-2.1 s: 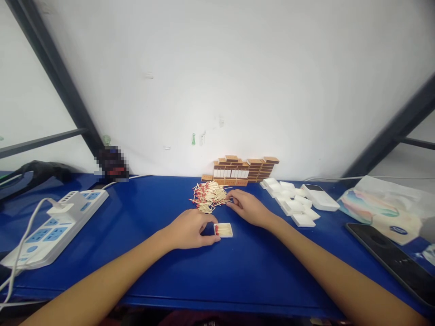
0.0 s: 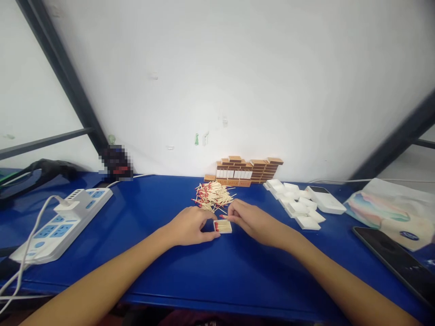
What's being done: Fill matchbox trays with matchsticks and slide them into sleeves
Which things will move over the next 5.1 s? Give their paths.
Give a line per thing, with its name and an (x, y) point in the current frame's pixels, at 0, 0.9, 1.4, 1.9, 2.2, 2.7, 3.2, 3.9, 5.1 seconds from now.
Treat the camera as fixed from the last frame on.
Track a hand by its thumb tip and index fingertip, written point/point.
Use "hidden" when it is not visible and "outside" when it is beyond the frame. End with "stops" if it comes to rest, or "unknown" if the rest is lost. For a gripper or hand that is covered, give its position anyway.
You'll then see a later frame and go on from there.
orange matchbox sleeve: (275, 160) (275, 160) (275, 160) (275, 160) (275, 160) (275, 160) (275, 160) (275, 160) (221, 200)
red-tipped matchstick: (225, 216) (222, 227) (222, 227) hidden hidden hidden hidden hidden hidden
red-tipped matchstick: hidden hidden hidden (234, 213) (229, 214) (223, 227) hidden hidden hidden
left hand: (218, 236)/(218, 225) (219, 238)/(216, 229) (219, 238)/(217, 229) (219, 235)/(219, 224) (218, 237)/(218, 226) (218, 236)/(218, 226) (219, 235)/(219, 225) (220, 234)/(218, 224) (218, 217)/(213, 201)
right hand: (230, 216)/(234, 221) (223, 227)/(225, 230) (226, 221)/(228, 226) (240, 211)/(242, 214) (235, 213)/(238, 218) (228, 227)/(231, 230) (265, 188)/(269, 189) (278, 159)/(280, 168) (227, 199)/(232, 209)

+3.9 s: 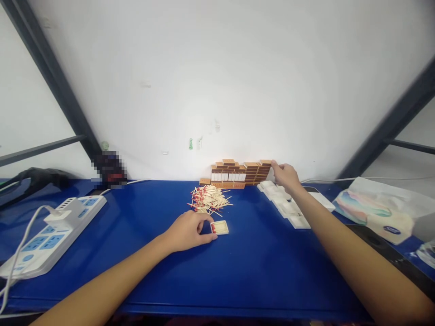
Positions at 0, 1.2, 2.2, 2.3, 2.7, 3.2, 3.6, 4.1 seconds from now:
white matchbox tray: (220, 227) (220, 225) (224, 213) (227, 210) (227, 209) (227, 206) (225, 205) hidden
orange matchbox sleeve: (268, 162) (215, 204) (206, 204) (209, 206) (211, 210) (211, 208) (211, 206) (213, 203)
left hand: (217, 237)/(215, 227) (214, 220)/(209, 204) (204, 213)/(204, 202) (204, 215)/(206, 204) (206, 218)/(210, 206) (207, 216)/(211, 201) (207, 213)/(210, 199) (209, 208)/(209, 193)
right hand: (271, 161)/(273, 169) (222, 202)/(228, 212) (230, 221)/(226, 210) (232, 217)/(227, 206) (231, 217)/(227, 205) (230, 212)/(227, 202) (229, 212)/(227, 200) (214, 225)/(216, 191)

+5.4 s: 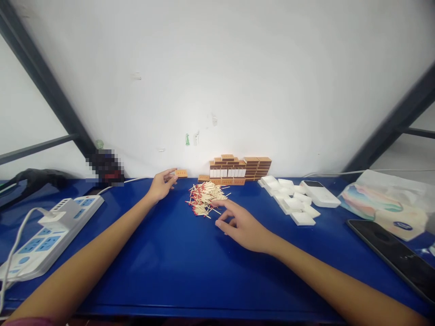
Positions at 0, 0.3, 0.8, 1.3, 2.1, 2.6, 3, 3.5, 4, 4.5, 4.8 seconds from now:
orange matchbox sleeve: (181, 173) (189, 178) (191, 177) stops
white matchbox tray: hidden hidden hidden (266, 181) (266, 181) (262, 183) (250, 191) (217, 231) (217, 228) (216, 226) (216, 224)
left hand: (181, 176)/(177, 168) (188, 179)/(185, 174) (190, 180)/(186, 178) (197, 179)/(189, 174) (183, 190)/(181, 192) (193, 207)/(193, 207) (199, 214)/(197, 213) (220, 250)/(208, 230) (219, 237)/(210, 225) (216, 235)/(209, 223) (223, 236)/(209, 223)
right hand: (218, 222)/(211, 203) (218, 225)/(209, 210) (221, 225)/(211, 223) (223, 220)/(216, 222) (273, 175)/(273, 178) (267, 187)/(270, 189) (250, 192)/(253, 195) (220, 216)/(220, 221) (219, 212)/(222, 212) (223, 207)/(227, 211) (220, 206)/(230, 215)

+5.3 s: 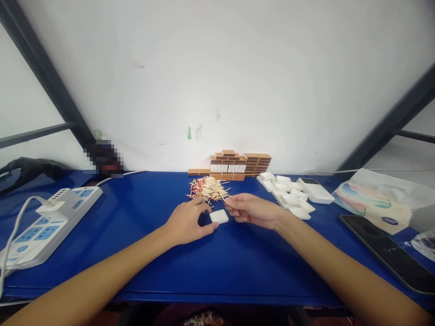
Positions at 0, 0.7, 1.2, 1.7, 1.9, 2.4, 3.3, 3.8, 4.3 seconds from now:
dark-tipped matchstick: (224, 202) (224, 204) (217, 216) (218, 223) stops
red-tipped matchstick: hidden hidden hidden hidden hidden hidden (228, 197) (216, 220) hidden
right hand: (223, 201)/(232, 208) (224, 205)/(233, 212) (223, 214)/(226, 219) (226, 219)/(229, 224) (227, 219)/(230, 224) (229, 202)/(228, 204) (231, 197)/(233, 200) (224, 210)/(225, 215) (228, 195)/(224, 192)

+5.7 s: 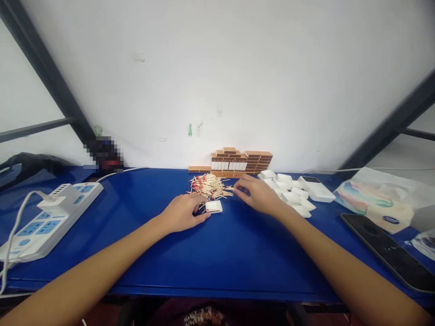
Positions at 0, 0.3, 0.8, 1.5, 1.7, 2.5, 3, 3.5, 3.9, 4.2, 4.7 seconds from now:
white matchbox tray: (213, 207) (214, 208) (215, 210) (216, 211) (215, 210) (216, 213) (215, 214) stops
red-tipped matchstick: (229, 188) (221, 199) (216, 210) (217, 211) hidden hidden hidden hidden hidden hidden hidden
red-tipped matchstick: hidden hidden hidden hidden (222, 204) (217, 214) (216, 214) hidden hidden hidden hidden
red-tipped matchstick: hidden hidden hidden hidden hidden hidden hidden (221, 199) (216, 214) stops
left hand: (209, 214)/(209, 206) (209, 216)/(208, 209) (211, 218)/(210, 210) (211, 218)/(209, 212) (211, 218)/(210, 211) (212, 221)/(210, 213) (212, 221)/(207, 216) (212, 222)/(210, 215) stops
right hand: (235, 190)/(235, 191) (227, 200)/(228, 203) (225, 209)/(225, 211) (226, 207)/(227, 209) (228, 203)/(228, 206) (223, 212)/(224, 215) (221, 215)/(225, 218) (226, 201)/(227, 205) (222, 214)/(223, 216) stops

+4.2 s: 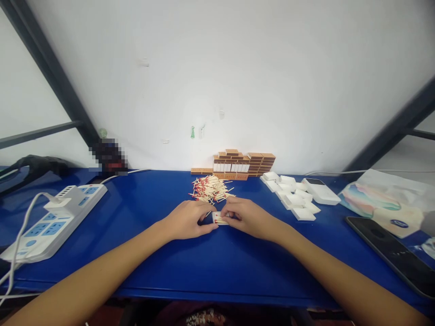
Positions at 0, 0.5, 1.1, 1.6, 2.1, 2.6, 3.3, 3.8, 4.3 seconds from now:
white matchbox tray: (219, 218) (219, 218) (219, 219) (220, 218) (219, 219) (223, 229) (223, 229) (222, 227) (219, 227)
red-tipped matchstick: hidden hidden hidden hidden hidden hidden (222, 201) (221, 222) hidden
left hand: (216, 226)/(215, 219) (216, 226)/(215, 218) (216, 226)/(213, 219) (214, 225)/(212, 219) (214, 227)/(212, 220) (215, 233)/(212, 218) (220, 239)/(214, 222) (216, 237)/(212, 225) (212, 238)/(206, 226)
right hand: (226, 218)/(225, 221) (227, 218)/(227, 221) (224, 217)/(228, 220) (225, 210)/(225, 214) (222, 214)/(228, 223) (227, 202)/(223, 197) (225, 200)/(226, 202) (226, 218)/(229, 222) (222, 214)/(224, 217)

